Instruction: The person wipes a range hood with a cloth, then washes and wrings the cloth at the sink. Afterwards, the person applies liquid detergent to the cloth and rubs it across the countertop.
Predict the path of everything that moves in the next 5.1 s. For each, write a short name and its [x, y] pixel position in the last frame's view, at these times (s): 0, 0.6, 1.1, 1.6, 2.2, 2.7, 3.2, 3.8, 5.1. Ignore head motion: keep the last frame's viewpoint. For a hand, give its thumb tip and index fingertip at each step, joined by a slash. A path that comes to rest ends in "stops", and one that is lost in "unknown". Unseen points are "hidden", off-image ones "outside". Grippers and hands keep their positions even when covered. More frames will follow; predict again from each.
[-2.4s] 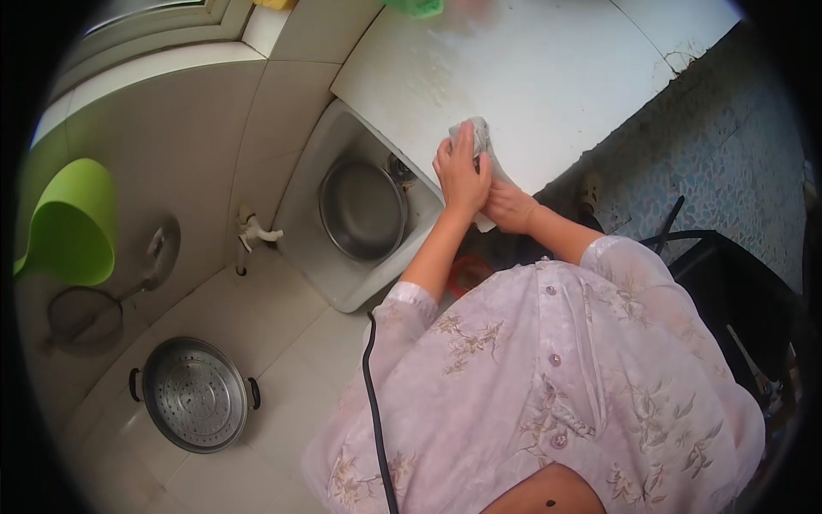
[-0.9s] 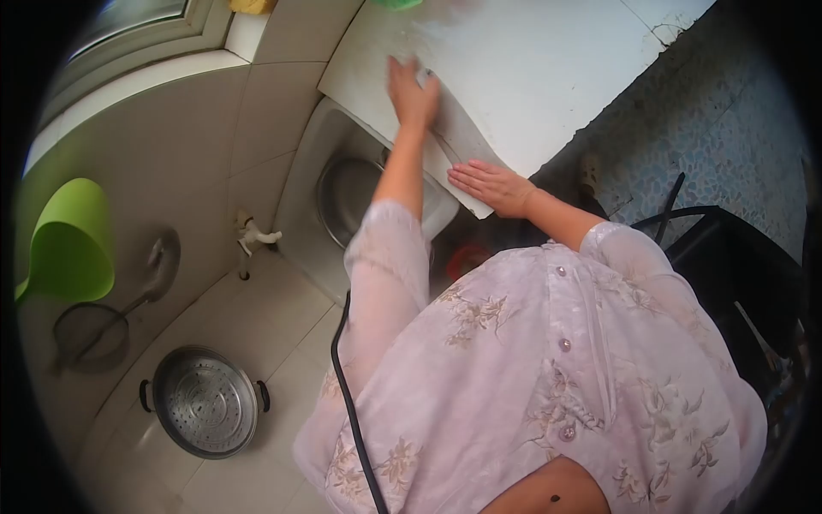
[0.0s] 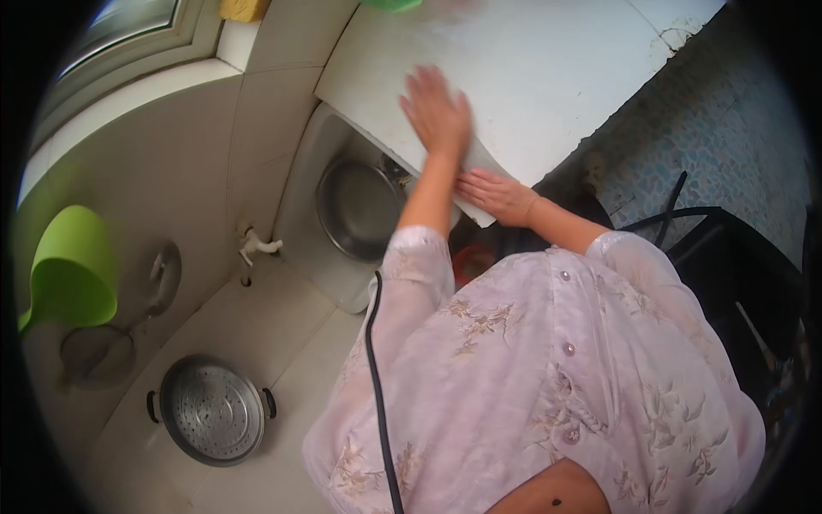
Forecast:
gray cleaning cloth: [477, 154] [470, 148] [472, 149] [465, 143] [444, 128] [450, 129] [456, 130] [456, 128] [495, 150]
left hand: [455, 97]/[428, 73] [442, 88]/[410, 72] [453, 103]/[425, 76] [443, 98]/[428, 68] [414, 70]/[387, 49] [418, 65]/[398, 43] [424, 70]/[417, 70] [430, 55]/[404, 35] [484, 134]/[471, 105]

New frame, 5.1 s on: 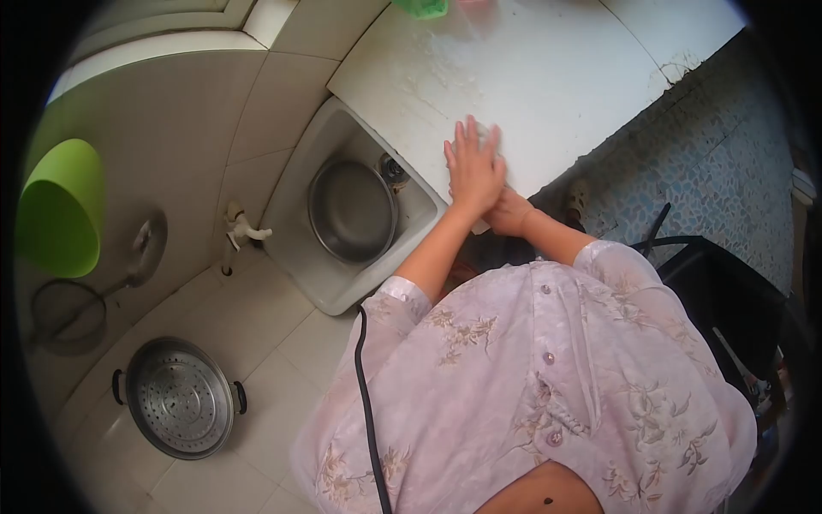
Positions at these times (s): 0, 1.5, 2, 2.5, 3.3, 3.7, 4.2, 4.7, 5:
gray cleaning cloth: [496, 161] [452, 115] [499, 133] [443, 91] [385, 66] [452, 108] [502, 149] [457, 95] [444, 91]
left hand: [489, 144]/[479, 115] [452, 134]/[466, 111] [444, 119]/[450, 109] [368, 98]/[380, 101] [358, 110]/[365, 99] [428, 167]/[433, 151] [430, 162]/[440, 157] [382, 88]/[375, 84] [373, 99]/[371, 89]
right hand: [486, 215]/[461, 198] [473, 166]/[484, 153] [499, 123]/[500, 124] [497, 29]/[504, 33] [448, 53]/[431, 53] [544, 98]/[516, 92] [562, 77]/[549, 73] [515, 53]/[514, 46] [520, 86]/[514, 72]

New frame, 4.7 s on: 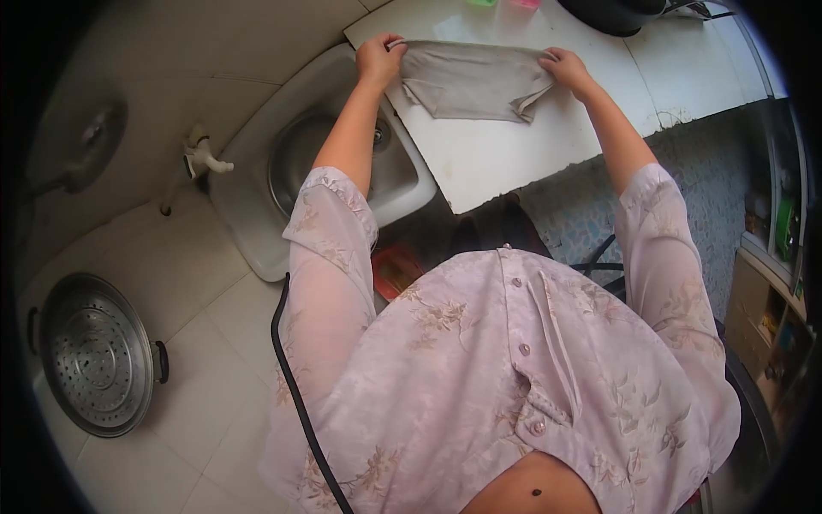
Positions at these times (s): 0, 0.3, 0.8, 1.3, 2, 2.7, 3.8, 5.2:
gray cleaning cloth: [473, 80] [469, 70] [469, 59] [466, 102] [483, 130] [473, 143] [471, 131] [484, 153]
left hand: [405, 49]/[398, 43] [394, 55]/[394, 46] [403, 45]/[408, 39] [465, 55]/[452, 54] [484, 132]/[477, 99] [472, 86]/[462, 77] [473, 72]/[458, 42] [489, 111]/[485, 76]
right hand: [539, 62]/[539, 56] [542, 88]/[539, 75] [526, 97]/[526, 82] [459, 194]/[455, 151] [467, 191]/[452, 169] stops

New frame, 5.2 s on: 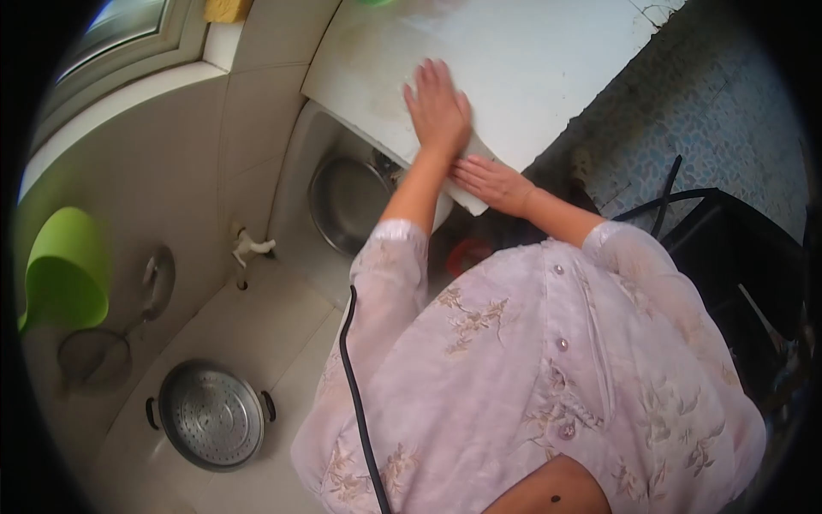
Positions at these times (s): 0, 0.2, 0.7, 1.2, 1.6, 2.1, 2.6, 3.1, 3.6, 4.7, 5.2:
gray cleaning cloth: [475, 145] [445, 113] [451, 117] [456, 124] [477, 144] [481, 140] [484, 145] [482, 145] [451, 109] [415, 126] [396, 32]
left hand: [460, 99]/[436, 67] [413, 43]/[387, 26] [423, 43]/[414, 45] [441, 58]/[414, 32] [460, 95]/[440, 65] [470, 118]/[450, 83] [470, 111]/[449, 75] [468, 100]/[451, 66] [408, 47]/[418, 34] [343, 100]/[345, 91] [343, 23]/[332, 9]
right hand: [476, 187]/[453, 175] [474, 188]/[451, 174] [475, 186]/[451, 173] [474, 184]/[451, 171] [477, 187]/[453, 175] [478, 187]/[454, 174] [478, 188]/[453, 175] [477, 187]/[454, 175] [475, 197]/[453, 167] [443, 102]/[447, 89] [432, 13]/outside

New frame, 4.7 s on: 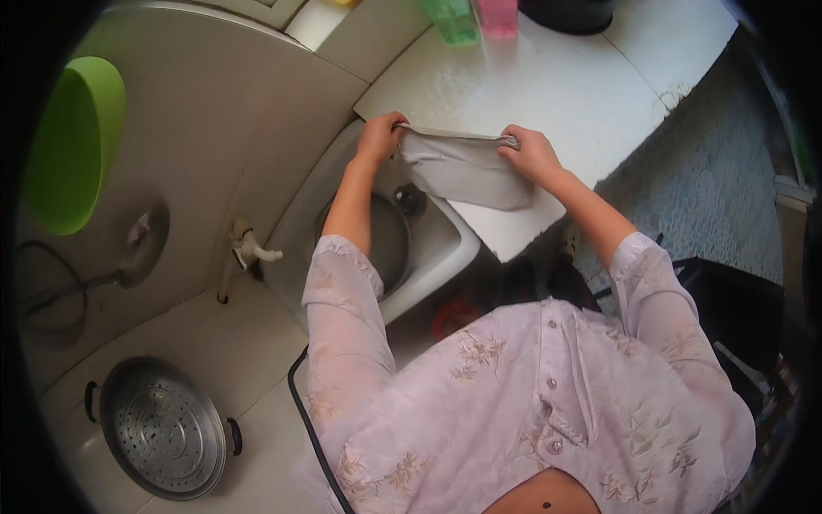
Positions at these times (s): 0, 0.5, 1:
gray cleaning cloth: [465, 167] [468, 78] [492, 139]
left hand: [400, 126]/[403, 118] [423, 54]/[418, 39] [465, 151]/[451, 118]
right hand: [499, 149]/[503, 139] [504, 71]/[503, 51] [521, 192]/[513, 141]

